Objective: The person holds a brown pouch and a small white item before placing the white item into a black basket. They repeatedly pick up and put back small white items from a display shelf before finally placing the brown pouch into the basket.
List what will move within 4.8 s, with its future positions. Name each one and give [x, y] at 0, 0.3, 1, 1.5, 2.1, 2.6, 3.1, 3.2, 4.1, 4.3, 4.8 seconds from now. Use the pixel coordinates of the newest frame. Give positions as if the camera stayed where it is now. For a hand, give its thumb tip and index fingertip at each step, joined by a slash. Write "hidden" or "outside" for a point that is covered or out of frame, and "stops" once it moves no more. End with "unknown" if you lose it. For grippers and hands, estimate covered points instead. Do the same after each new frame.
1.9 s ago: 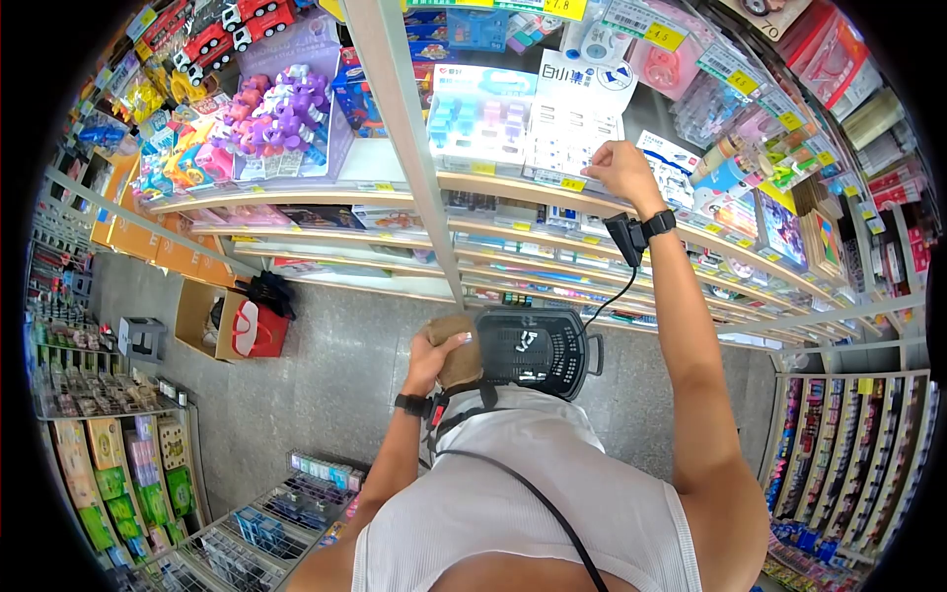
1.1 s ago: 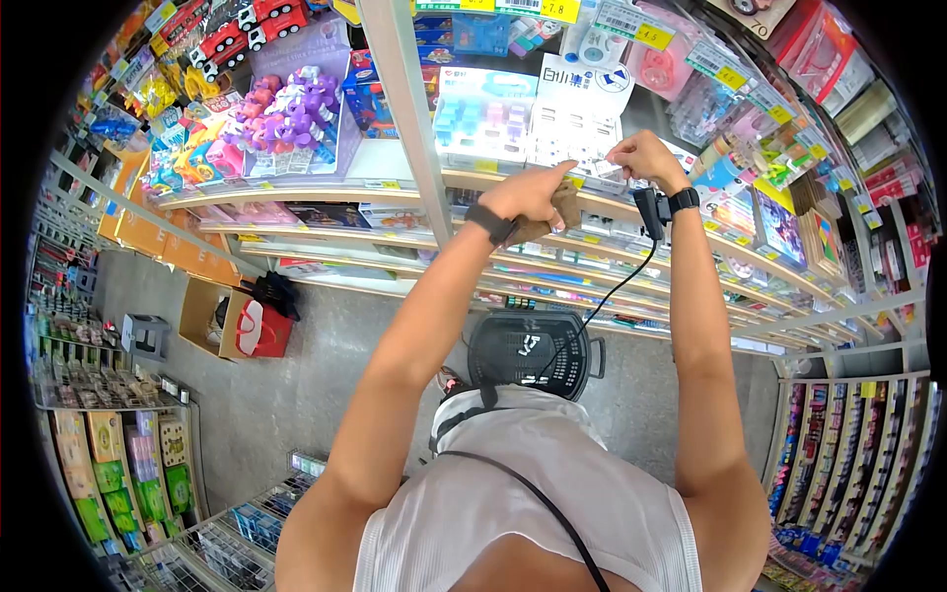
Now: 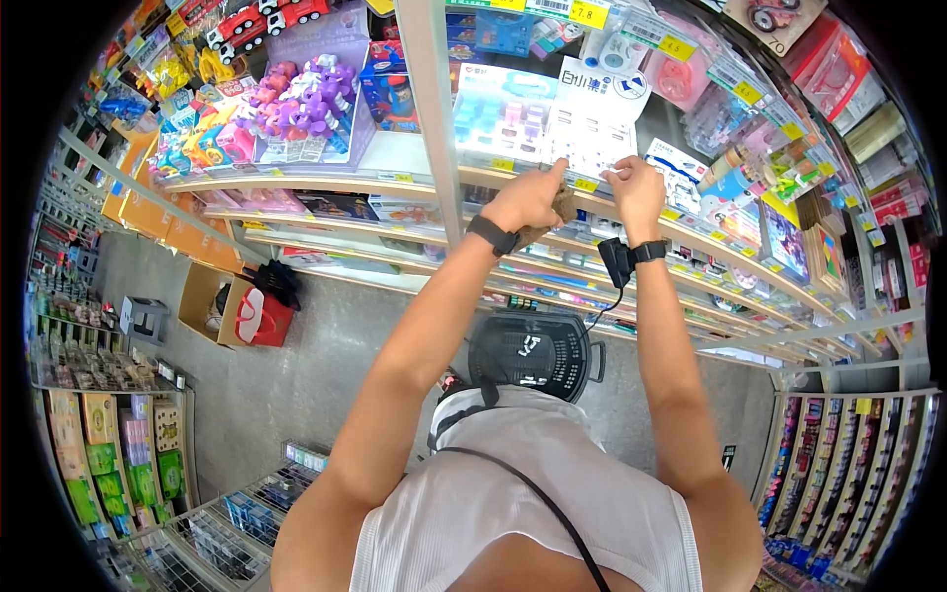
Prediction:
brown pouch: [553, 213] [558, 212] [582, 215] [580, 218] [575, 222] [580, 217] [562, 254] [547, 273] [507, 306] [509, 301] [509, 312]
small white eraser: hidden hidden [595, 120] [605, 122] [623, 167] [624, 171] hidden hidden hidden hidden hidden
left hand: [558, 224]/[565, 161] [561, 224]/[572, 157] [576, 228]/[582, 166] [579, 229]/[585, 167] [578, 230]/[584, 169] [576, 227]/[584, 168] [566, 269]/[564, 197] [554, 289]/[552, 218] [520, 313]/[505, 249] [519, 308]/[504, 244] [521, 314]/[506, 252]
right hand: [603, 171]/[617, 166] [600, 167]/[611, 164] [592, 121]/[617, 115] [614, 128]/[612, 113] [627, 177]/[621, 162] [625, 172]/[627, 167] [716, 461]/[766, 428] [758, 494]/[879, 444] [822, 449]/[814, 437] [820, 453]/[837, 408] [682, 228]/[688, 214]

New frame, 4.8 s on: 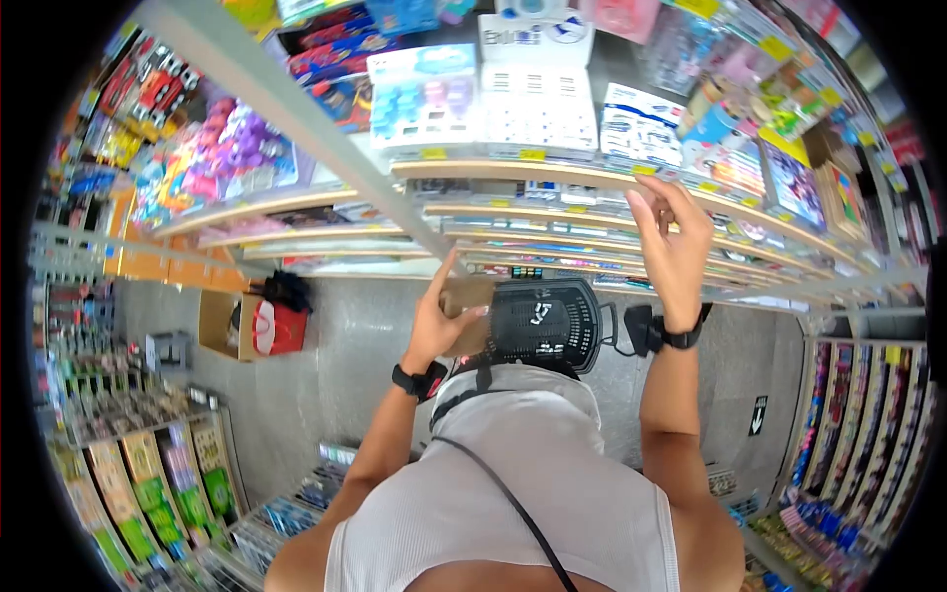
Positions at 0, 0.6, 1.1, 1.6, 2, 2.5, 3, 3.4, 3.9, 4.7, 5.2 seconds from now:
brown pouch: [469, 309] [473, 327] [392, 343] [362, 354] [366, 359] [371, 356] [403, 346] [430, 338] [535, 333] [489, 321] [486, 327]
bunch of white and blue erasers: hidden hidden hidden hidden hidden hidden hidden hidden [627, 124] [622, 123] [533, 113]
left hand: [483, 308]/[455, 247] [486, 325]/[470, 269] [408, 340]/[391, 289] [374, 351]/[356, 307] [376, 356]/[360, 314] [382, 353]/[367, 310] unknown
right hand: [641, 195]/[647, 175] [510, 218]/[520, 221] [509, 178]/[518, 174] [512, 164]/[521, 160] [502, 170]/[511, 156] [497, 173]/[505, 161] [484, 208]/[490, 197] [638, 155]/[655, 141] [622, 131]/[628, 106] [627, 131]/[630, 107] [536, 120]/[539, 91]

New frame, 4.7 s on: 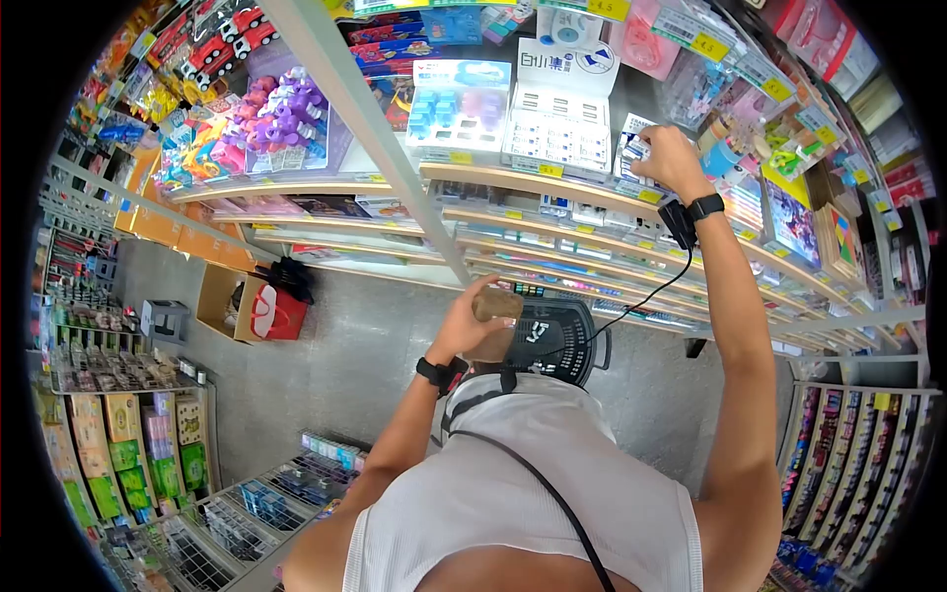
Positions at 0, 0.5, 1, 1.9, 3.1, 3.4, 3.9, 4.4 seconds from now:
bunch of white and blue erasers: [636, 151] [558, 132] [551, 140] stops
left hand: [507, 320]/[498, 273] [502, 326]/[492, 280] [497, 330]/[484, 286] [504, 335]/[495, 294] [516, 320]/[505, 282] stops
right hand: [640, 159]/[645, 137] [560, 139]/[565, 113] [633, 143]/[630, 125] [632, 151]/[632, 140] [628, 148]/[629, 145] [629, 152]/[630, 145] [616, 160]/[625, 160] [605, 177]/[617, 170]

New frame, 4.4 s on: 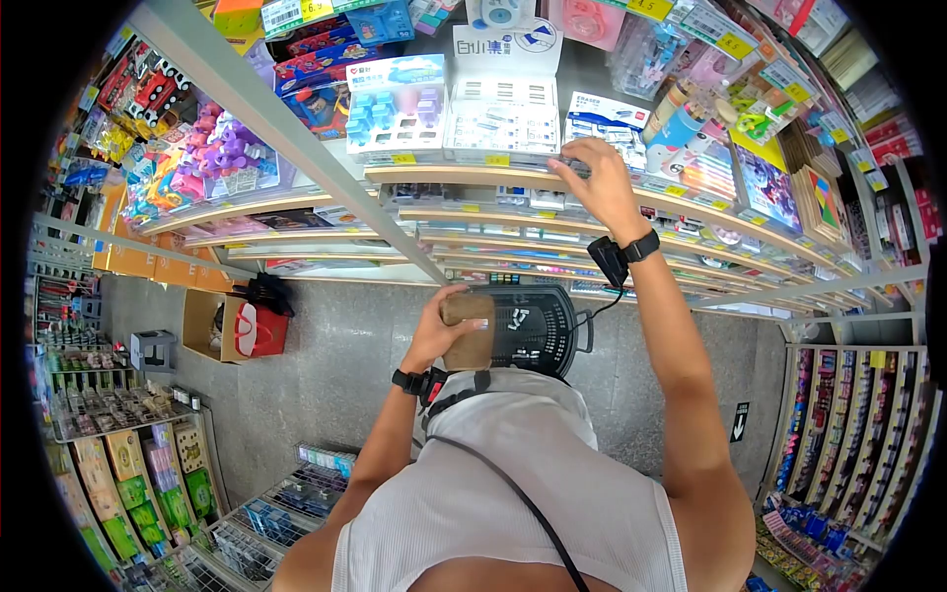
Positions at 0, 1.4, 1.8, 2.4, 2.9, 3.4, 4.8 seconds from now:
brown pouch: [469, 330] [460, 328] [460, 329] [460, 330] [460, 330] [460, 331] [449, 334]
left hand: [481, 321]/[469, 284] [473, 319]/[459, 284] [472, 320]/[459, 285] [472, 321]/[459, 286] [471, 321]/[458, 287] [473, 321]/[460, 287] [461, 323]/[448, 290]
right hand: [554, 160]/[568, 151] [593, 116]/[588, 110] [592, 126]/[588, 120] [583, 136]/[573, 124] [579, 138]/[575, 127] [585, 134]/[580, 128] [508, 106]/[503, 102]

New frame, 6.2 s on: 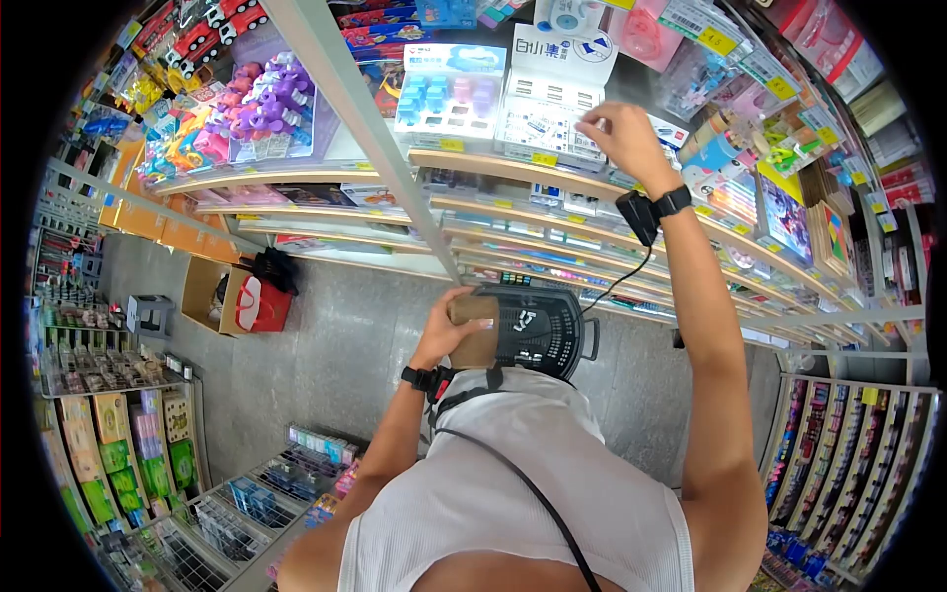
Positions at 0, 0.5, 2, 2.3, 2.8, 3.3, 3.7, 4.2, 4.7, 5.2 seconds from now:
brown pouch: [473, 330] [466, 333] [471, 326] [467, 325] [464, 324] [458, 324] [452, 328] [464, 325] stops
bunch of white and blue erasers: [543, 126] [542, 125] [547, 131] [547, 131] [547, 131] [543, 128] [578, 118] [633, 149] hidden hidden
left hand: [486, 321]/[475, 286] [477, 323]/[465, 290] [485, 316]/[473, 284] [480, 314]/[468, 283] [474, 314]/[462, 283] [469, 314]/[458, 285] [462, 316]/[451, 286] [475, 315]/[466, 284] stops
right hand: [593, 125]/[591, 120] [560, 129]/[539, 115] [624, 145]/[634, 139] [626, 146]/[634, 137] [629, 148]/[634, 138] [549, 129]/[529, 112] [568, 130]/[567, 104] [619, 151]/[640, 144] [623, 155]/[637, 146] [628, 152]/[633, 142]

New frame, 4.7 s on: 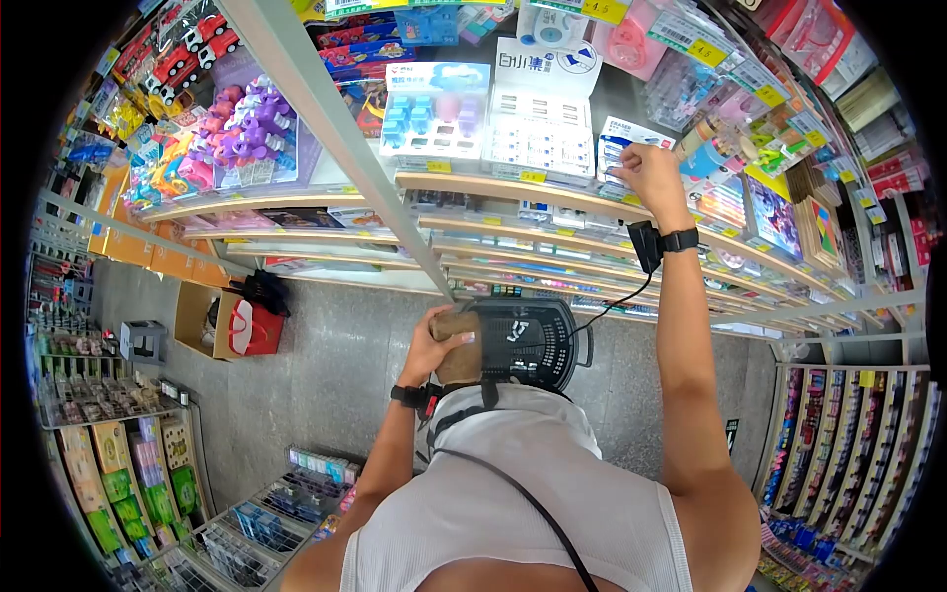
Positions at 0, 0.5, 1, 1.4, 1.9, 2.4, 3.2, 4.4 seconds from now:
right hand: [611, 168]/[624, 157] [616, 164]/[620, 153] [617, 164]/[621, 156] [639, 176]/[639, 161] [647, 190]/[640, 173] [619, 160]/[616, 152] [618, 163]/[613, 156] [639, 174]/[633, 171]

